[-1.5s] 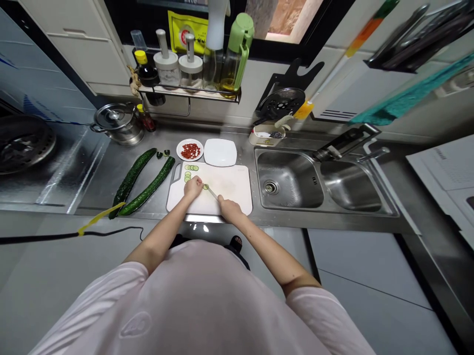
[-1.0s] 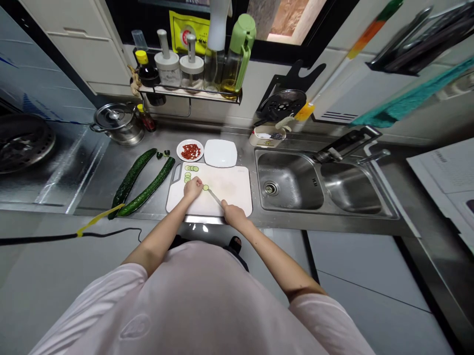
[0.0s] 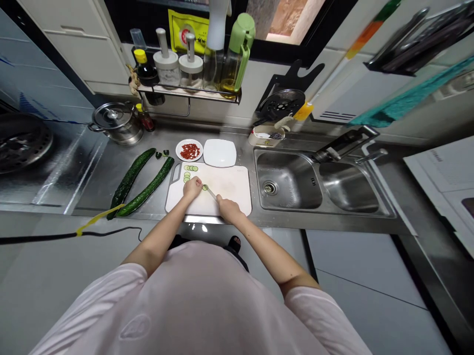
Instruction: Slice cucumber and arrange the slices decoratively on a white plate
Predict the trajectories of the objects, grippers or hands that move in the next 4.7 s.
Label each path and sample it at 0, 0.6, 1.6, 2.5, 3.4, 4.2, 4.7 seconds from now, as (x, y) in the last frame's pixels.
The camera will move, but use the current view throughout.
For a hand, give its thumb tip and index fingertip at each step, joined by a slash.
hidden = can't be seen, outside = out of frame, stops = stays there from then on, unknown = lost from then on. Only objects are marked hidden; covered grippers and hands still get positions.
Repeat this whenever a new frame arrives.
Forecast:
kitchen knife with black handle: (214, 195) (216, 199) (215, 198) (214, 195) (219, 201) (226, 192) (226, 193)
right hand: (223, 206)/(218, 201) (226, 211)/(222, 204) (226, 211)/(221, 204) (223, 206)/(218, 201) (227, 210)/(225, 205) (230, 204)/(232, 191) (230, 204)/(232, 201)

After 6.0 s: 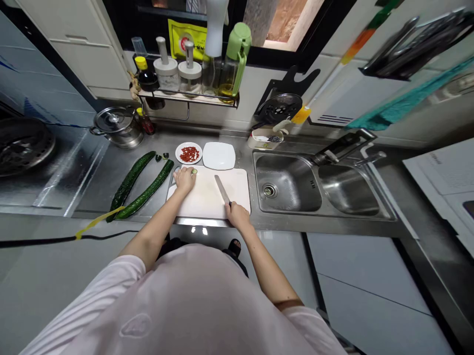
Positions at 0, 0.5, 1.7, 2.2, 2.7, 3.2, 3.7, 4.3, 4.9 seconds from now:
kitchen knife with black handle: (224, 193) (224, 193) (216, 204) (216, 202) (216, 202) (216, 202) (215, 201) (214, 201) (218, 205)
round cucumber slice: (195, 171) (195, 171) (204, 188) stops
left hand: (195, 174)/(194, 170) (195, 172)/(195, 170) (199, 186)/(201, 186) stops
right hand: (227, 204)/(231, 208) (228, 204)/(231, 207) (222, 214)/(226, 215) (222, 214)/(226, 215) (223, 214)/(226, 214) (223, 214)/(226, 215) (222, 213)/(225, 212) (222, 212)/(224, 212) (225, 217)/(228, 217)

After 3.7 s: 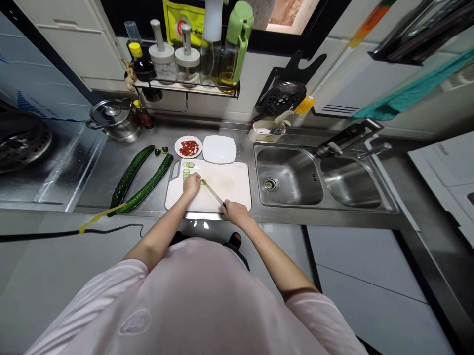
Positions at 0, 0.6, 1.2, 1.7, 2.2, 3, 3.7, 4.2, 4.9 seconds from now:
right hand: (222, 207)/(225, 206) (222, 206)/(225, 206) (226, 211)/(229, 211) (222, 207)/(225, 207) (225, 210)/(228, 210) (222, 207)/(225, 207) (223, 208)/(226, 209) (223, 209)/(226, 209) (227, 214)/(231, 215)

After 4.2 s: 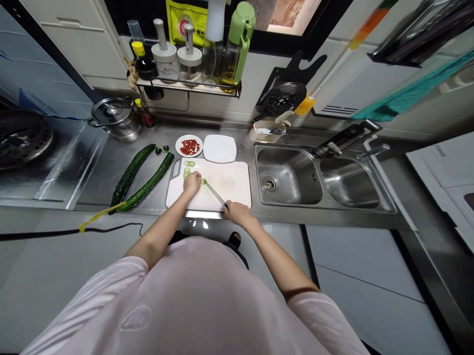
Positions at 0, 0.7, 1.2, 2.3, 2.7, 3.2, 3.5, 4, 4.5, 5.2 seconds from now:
kitchen knife with black handle: (217, 195) (220, 201) (228, 191) (228, 189) (228, 188) (228, 189) (228, 188) (228, 189) (224, 191) (219, 197)
round cucumber slice: (204, 180) (204, 181) (204, 181) (186, 179) hidden hidden hidden hidden (186, 179) (186, 179)
round cucumber slice: (192, 164) (192, 164) (192, 164) (192, 164) (192, 164) (192, 163) (193, 163) (205, 177) (207, 183) (208, 182)
left hand: (198, 178)/(201, 178) (198, 178)/(201, 178) (203, 182)/(203, 179) (185, 183)/(186, 183) (187, 174)/(187, 172) (193, 165)/(193, 163) (192, 165)/(192, 162) (204, 176)/(203, 175) (205, 182)/(205, 180) (204, 180)/(205, 179)
right hand: (224, 207)/(227, 207) (228, 213)/(231, 213) (231, 202)/(235, 205) (230, 201)/(234, 204) (231, 201)/(234, 204) (231, 201)/(235, 204) (231, 201)/(235, 204) (231, 201)/(234, 204) (229, 202)/(233, 205) (225, 208)/(230, 210)

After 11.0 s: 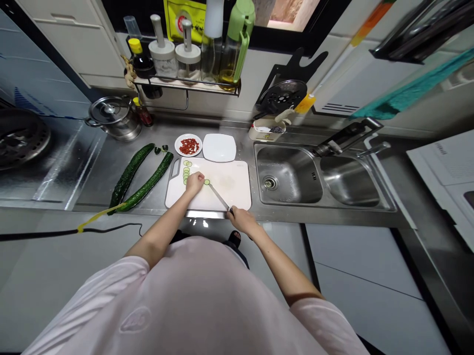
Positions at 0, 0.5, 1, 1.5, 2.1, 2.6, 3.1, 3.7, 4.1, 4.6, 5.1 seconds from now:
kitchen knife with black handle: (221, 199) (222, 200) (227, 187) (227, 185) (226, 185) (226, 185) (226, 185) (225, 185) (225, 184) (225, 185) (219, 192)
round cucumber slice: (207, 181) (207, 182) (207, 181) (206, 182) (197, 183) (187, 182) stops
round cucumber slice: (188, 164) (188, 164) (188, 164) (188, 164) (188, 164) (188, 164) (188, 164) (188, 162) (190, 163) (206, 179) (206, 180)
left hand: (203, 180)/(204, 178) (203, 180)/(205, 178) (207, 184)/(207, 179) (206, 183)/(207, 180) (198, 183)/(197, 183) (186, 184)/(185, 183) (186, 179)/(184, 176) (190, 164)/(190, 163) (189, 164)/(191, 163) (206, 179)/(205, 176) (202, 177)/(203, 175)
right hand: (228, 213)/(231, 213) (230, 212)/(234, 214) (230, 200)/(233, 204) (228, 197)/(232, 201) (227, 197)/(231, 201) (228, 197)/(231, 201) (228, 197)/(231, 201) (228, 197)/(231, 200) (228, 196)/(231, 200) (228, 197)/(231, 200) (225, 204)/(229, 206)

